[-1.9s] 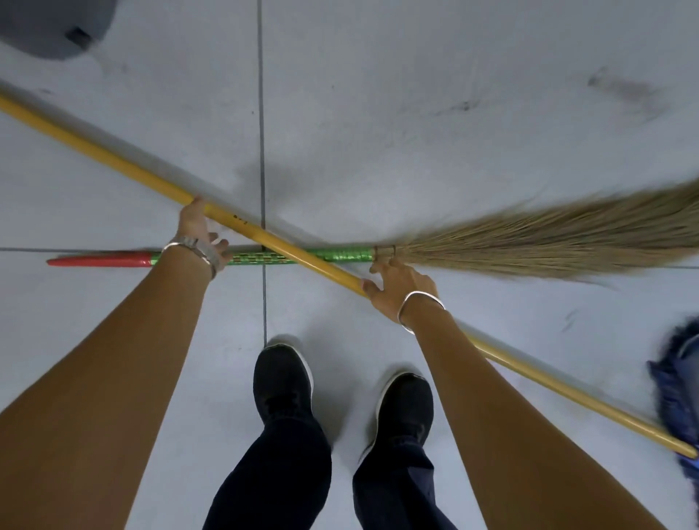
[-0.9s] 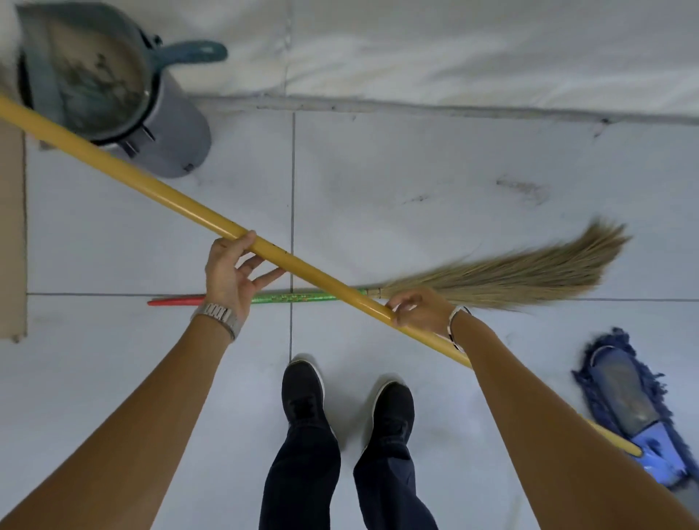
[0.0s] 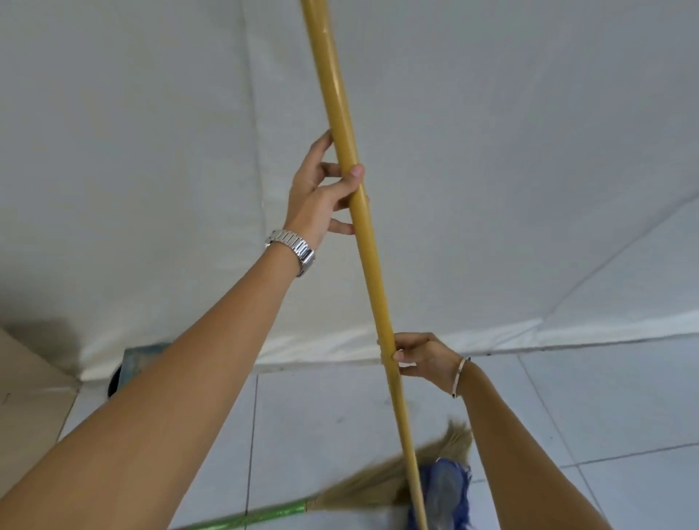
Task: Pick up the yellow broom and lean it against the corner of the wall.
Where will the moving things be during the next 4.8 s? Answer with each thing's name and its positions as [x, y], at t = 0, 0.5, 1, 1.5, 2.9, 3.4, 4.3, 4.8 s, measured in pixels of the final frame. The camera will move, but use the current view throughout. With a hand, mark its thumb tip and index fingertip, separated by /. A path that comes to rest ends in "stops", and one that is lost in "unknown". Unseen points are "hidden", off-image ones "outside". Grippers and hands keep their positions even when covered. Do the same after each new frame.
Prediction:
blue flat mop with yellow handle: [380, 311] outside hidden hidden hidden outside outside outside
right hand: [393, 363]/[377, 347] [421, 270]/[386, 245] outside unknown

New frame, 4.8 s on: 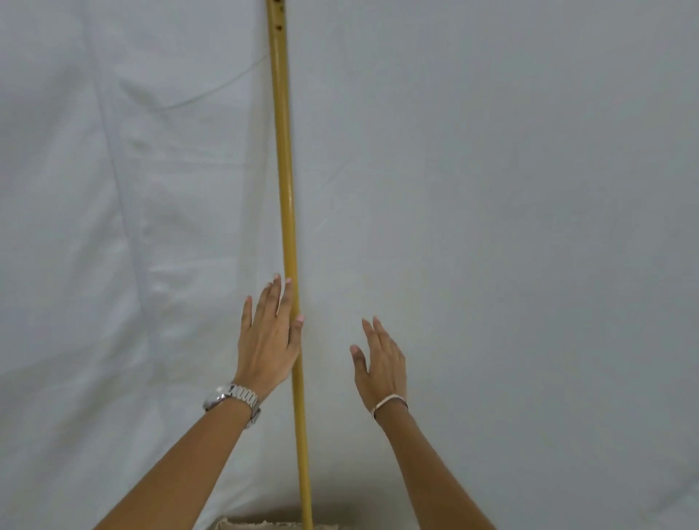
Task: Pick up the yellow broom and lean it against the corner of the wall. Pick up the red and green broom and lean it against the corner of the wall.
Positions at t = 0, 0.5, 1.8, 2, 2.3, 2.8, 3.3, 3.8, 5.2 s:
blue flat mop with yellow handle: [298, 388] [303, 416] stops
left hand: [297, 312]/[285, 278] [526, 289]/[478, 231] outside outside outside outside outside outside outside
right hand: [355, 344]/[364, 318] [635, 332]/[649, 277] outside outside outside outside outside outside outside

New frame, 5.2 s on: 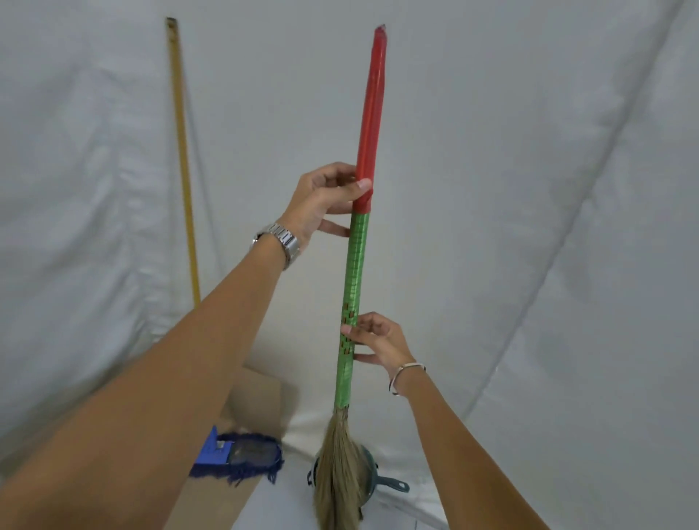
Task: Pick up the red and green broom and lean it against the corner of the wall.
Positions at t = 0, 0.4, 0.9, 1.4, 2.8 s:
straw broom with red and green handle: [342, 410] [246, 389] [108, 371] [83, 298] [138, 305]
left hand: [368, 186]/[368, 177] [255, 129]/[265, 125] [134, 153]/[139, 149] [104, 163]/[114, 162] [145, 240]/[146, 236]
right hand: [339, 333]/[352, 329] [255, 306]/[271, 304] [146, 302]/[158, 299] [113, 268]/[126, 264] [149, 294]/[156, 292]

